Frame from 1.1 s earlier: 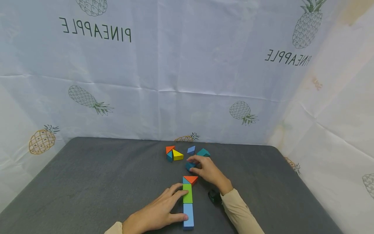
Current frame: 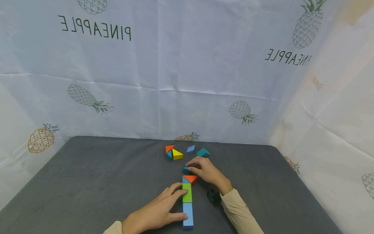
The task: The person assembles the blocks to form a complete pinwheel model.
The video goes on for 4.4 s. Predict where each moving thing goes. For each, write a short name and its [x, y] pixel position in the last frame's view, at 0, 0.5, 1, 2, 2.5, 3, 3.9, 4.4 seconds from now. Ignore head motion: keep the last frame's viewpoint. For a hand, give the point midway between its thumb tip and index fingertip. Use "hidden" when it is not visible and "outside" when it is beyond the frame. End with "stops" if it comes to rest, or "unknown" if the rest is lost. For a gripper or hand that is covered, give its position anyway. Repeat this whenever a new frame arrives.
right hand: [186, 169] [185, 173] [186, 174] [185, 173] [189, 166] [194, 162] [200, 157] [200, 157]

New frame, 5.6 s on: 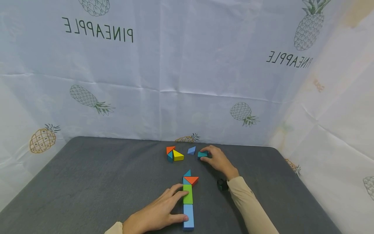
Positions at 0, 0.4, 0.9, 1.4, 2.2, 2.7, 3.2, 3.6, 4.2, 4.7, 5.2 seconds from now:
teal triangular block: [203, 155] [202, 154] [202, 155] [199, 158] [193, 160] [189, 161] [185, 165] [187, 166] [185, 168] stops
right hand: [200, 157] [199, 156] [198, 157] [196, 161] [191, 160] [188, 160] [184, 164] [186, 163] [187, 167] [186, 168] [184, 170]

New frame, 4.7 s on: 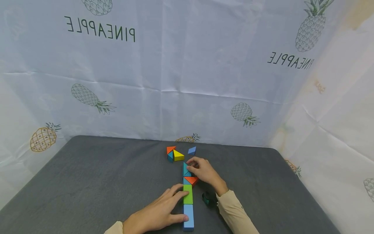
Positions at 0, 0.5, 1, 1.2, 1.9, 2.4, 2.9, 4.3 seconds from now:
right hand: [186, 168] [184, 170] [188, 166] [188, 170] [187, 171] [184, 172] [187, 172] [185, 181]

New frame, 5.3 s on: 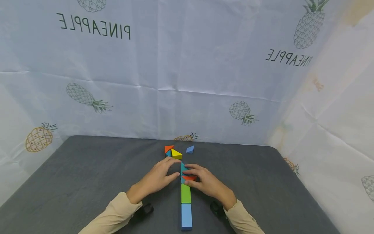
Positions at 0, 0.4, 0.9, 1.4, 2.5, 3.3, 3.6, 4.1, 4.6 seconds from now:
left hand: [180, 170] [181, 166] [184, 157] [186, 152] [187, 149] [192, 150] [193, 150] [191, 152] [191, 153]

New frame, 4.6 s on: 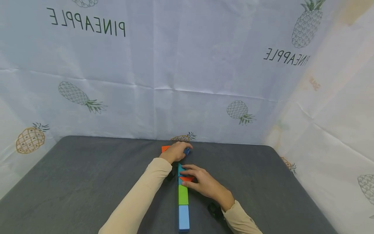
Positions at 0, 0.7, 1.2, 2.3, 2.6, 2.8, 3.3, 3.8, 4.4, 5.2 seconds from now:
lavender-blue triangular block: [188, 151] [185, 149] [184, 149] [179, 154] [177, 157] [177, 159] [175, 165] [173, 171] [173, 174] [172, 175]
left hand: [188, 154] [188, 150] [187, 149] [182, 154] [179, 157] [178, 160] [177, 165] [174, 171] [172, 174] [172, 176]

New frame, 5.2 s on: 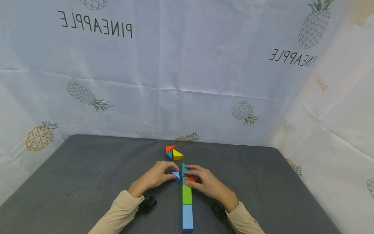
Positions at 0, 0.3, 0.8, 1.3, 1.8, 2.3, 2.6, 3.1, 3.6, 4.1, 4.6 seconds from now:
left hand: [177, 176] [178, 175] [178, 174] [178, 174] [179, 174] [175, 171] [173, 169] [174, 167] [175, 162] [178, 157] [178, 157]

